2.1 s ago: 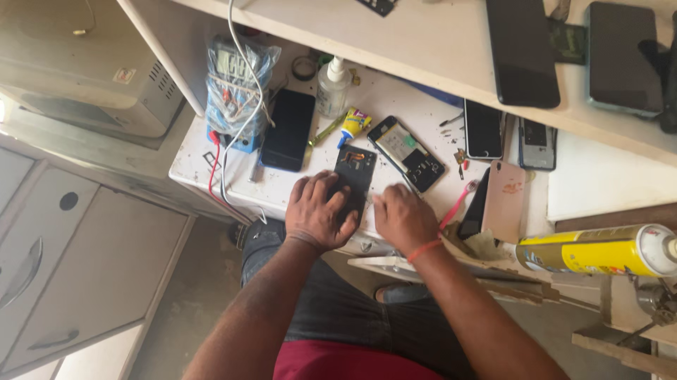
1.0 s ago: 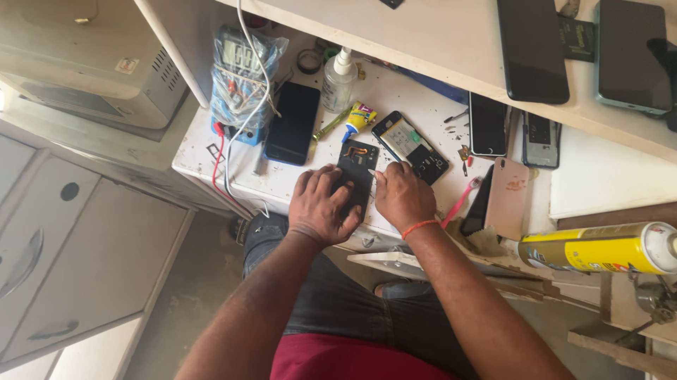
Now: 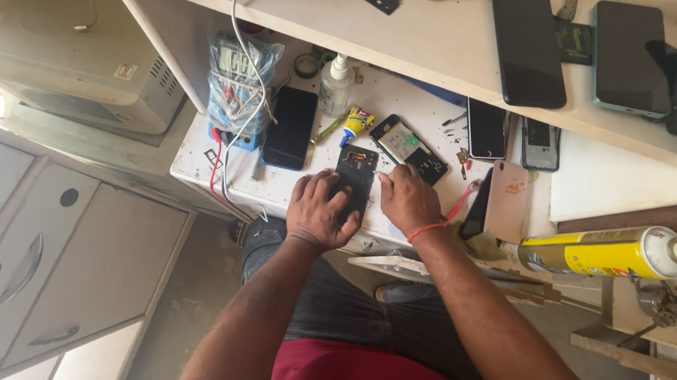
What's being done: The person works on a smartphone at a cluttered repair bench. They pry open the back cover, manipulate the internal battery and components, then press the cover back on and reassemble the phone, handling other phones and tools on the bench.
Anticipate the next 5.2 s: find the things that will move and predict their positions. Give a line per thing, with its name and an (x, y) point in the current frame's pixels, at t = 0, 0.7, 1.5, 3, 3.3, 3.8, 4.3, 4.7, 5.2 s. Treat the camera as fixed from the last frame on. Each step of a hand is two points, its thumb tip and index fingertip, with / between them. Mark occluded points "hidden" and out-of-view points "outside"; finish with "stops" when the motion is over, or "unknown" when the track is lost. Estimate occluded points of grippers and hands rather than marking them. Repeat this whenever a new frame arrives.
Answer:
black phone display panel with orange flex cable: (351, 187) (352, 186) (351, 186) (352, 185) (353, 184) (352, 184) (336, 190) stops
small thin metal blade: (379, 174) (381, 177) (376, 178) (377, 184) (375, 189) hidden hidden hidden (381, 182)
left hand: (356, 215)/(349, 189) (357, 215)/(349, 190) (356, 215)/(349, 189) (358, 215)/(350, 189) (357, 215)/(351, 190) (357, 214)/(350, 189) (333, 223)/(329, 201) (350, 215)/(353, 184) (346, 218)/(361, 188)
right hand: (380, 177)/(393, 181) (385, 179)/(395, 184) (379, 182)/(392, 186) (379, 187)/(391, 191) (381, 193)/(393, 196) (381, 188)/(392, 192) (365, 209)/(362, 183) (381, 195)/(379, 191) (389, 193)/(391, 191)

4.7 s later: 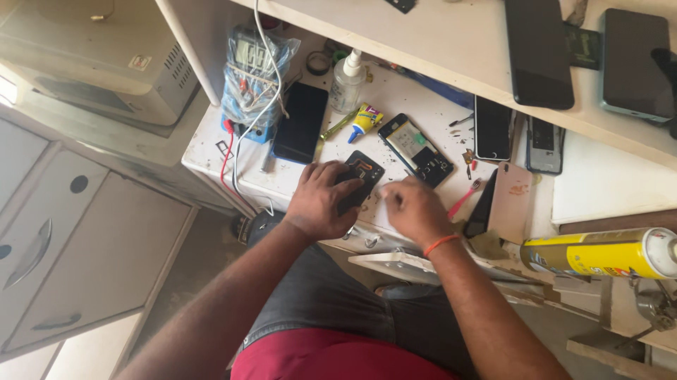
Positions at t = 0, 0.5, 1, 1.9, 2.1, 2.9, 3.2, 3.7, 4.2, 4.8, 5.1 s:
right hand: (386, 194)/(383, 189) (393, 191)/(395, 190) (391, 197)/(387, 188) (394, 191)/(386, 185) (392, 191)/(385, 183) (388, 189)/(385, 182) (389, 189)/(386, 181) (391, 180)/(386, 173) (390, 196)/(384, 189) (391, 195)/(386, 188) (392, 185)/(389, 179)

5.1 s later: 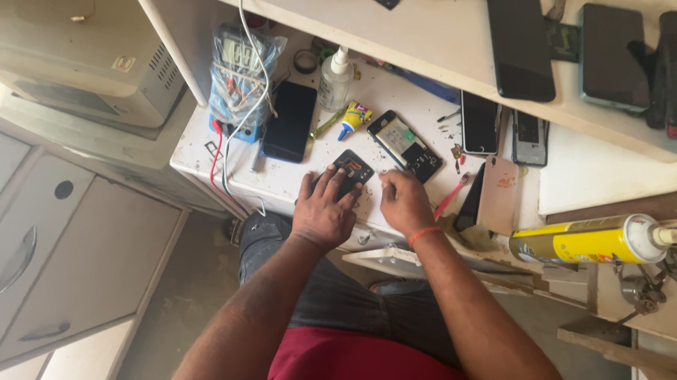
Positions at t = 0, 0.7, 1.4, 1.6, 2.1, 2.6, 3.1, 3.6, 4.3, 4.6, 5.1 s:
black phone display panel with orange flex cable: (334, 182) (334, 181) (333, 181) (333, 182) (333, 182) (334, 182) (333, 182) (332, 182) (322, 181) stops
small thin metal blade: (379, 174) (377, 171) (373, 168) (375, 163) (374, 176) (368, 184) hidden hidden (382, 191) (370, 198) (365, 194)
left hand: (352, 214)/(359, 185) (350, 213)/(358, 185) (349, 213)/(357, 185) (349, 213)/(357, 184) (348, 215)/(356, 185) (349, 214)/(357, 185) (350, 214)/(357, 185) (348, 213)/(356, 185) (324, 206)/(332, 195) (347, 220)/(355, 194) (352, 226)/(359, 192)
right hand: (383, 181)/(380, 176) (383, 179)/(379, 177) (379, 178)/(374, 173) (378, 171)/(376, 165) (381, 186)/(377, 181) (377, 194)/(371, 188) (378, 194)/(372, 186) (379, 193)/(372, 186) (386, 200)/(384, 191) (381, 208)/(373, 199) (376, 207)/(367, 197)

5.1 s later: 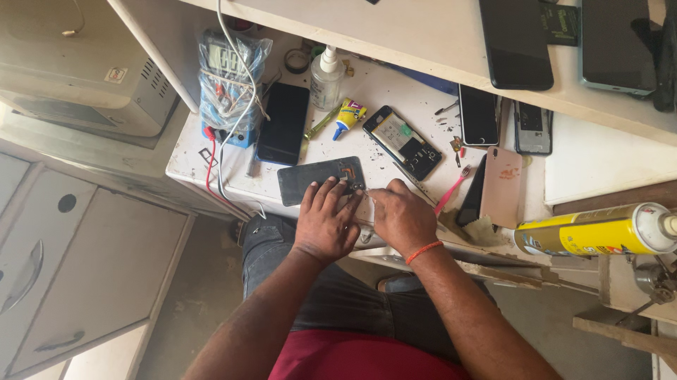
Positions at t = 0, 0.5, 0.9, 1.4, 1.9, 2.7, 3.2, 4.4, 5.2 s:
small thin metal blade: (366, 192) (365, 189) (363, 188) (367, 181) (371, 173) (364, 171) (364, 175) (367, 182) (363, 166)
right hand: (378, 205)/(368, 195) (377, 201)/(371, 192) (378, 203)/(370, 192) (382, 193)/(378, 185) (376, 174)/(370, 169) (374, 177)/(367, 172) (375, 180)/(369, 176) (377, 186)/(374, 182) (372, 170)/(372, 167)

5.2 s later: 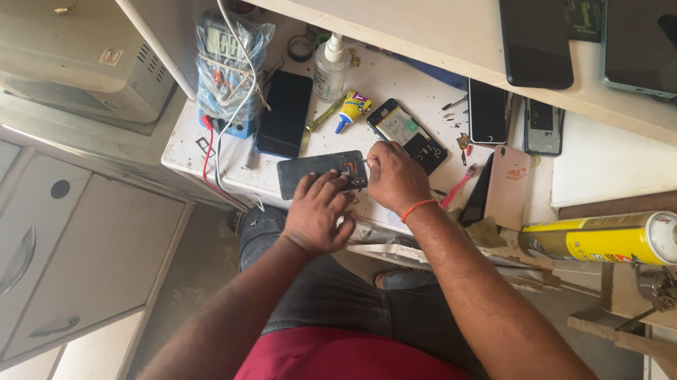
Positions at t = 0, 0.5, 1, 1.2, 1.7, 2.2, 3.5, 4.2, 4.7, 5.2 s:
small thin metal blade: (365, 160) (367, 162) (369, 163) (370, 163) (373, 176) (374, 186) (372, 183) (371, 182) hidden hidden
left hand: (351, 217)/(352, 194) (352, 207)/(356, 187) (353, 207)/(357, 188) (353, 207)/(357, 189) (354, 207)/(358, 188) (356, 208)/(357, 190) (355, 207)/(357, 189) (353, 207)/(357, 188) (355, 205)/(358, 187) (337, 197)/(370, 198)
right hand: (374, 164)/(374, 161) (378, 177)/(375, 173) (382, 174)/(380, 169) (380, 168)/(379, 166) (378, 170)/(377, 166) (382, 186)/(380, 178) (381, 184)/(379, 176) (381, 183)/(380, 177) (358, 165)/(368, 143) (370, 208)/(372, 189)

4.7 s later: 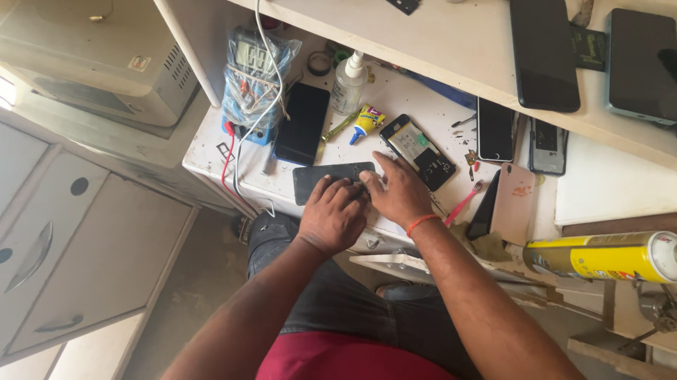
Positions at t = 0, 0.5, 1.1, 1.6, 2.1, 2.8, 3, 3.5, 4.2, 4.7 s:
black phone display panel with orange flex cable: (335, 184) (334, 182) (330, 179) (331, 184) (380, 181) (394, 177) (399, 171) (390, 186) (384, 196) (366, 175)
left hand: (363, 215)/(366, 198) (345, 206)/(376, 209) (303, 194)/(301, 206) (304, 199)/(306, 213) (363, 230)/(380, 248) (340, 232)/(356, 242) (342, 227)/(356, 236) (369, 208)/(376, 229) (362, 190)/(373, 197) (372, 221)/(372, 223)
right hand: (366, 176)/(377, 155) (377, 218)/(381, 200) (374, 231)/(372, 227) (366, 239)/(363, 237) (384, 198)/(388, 213) (399, 193)/(405, 195) (407, 190)/(413, 194) (404, 194)/(397, 217) (398, 207)/(388, 223) (383, 215)/(382, 227)

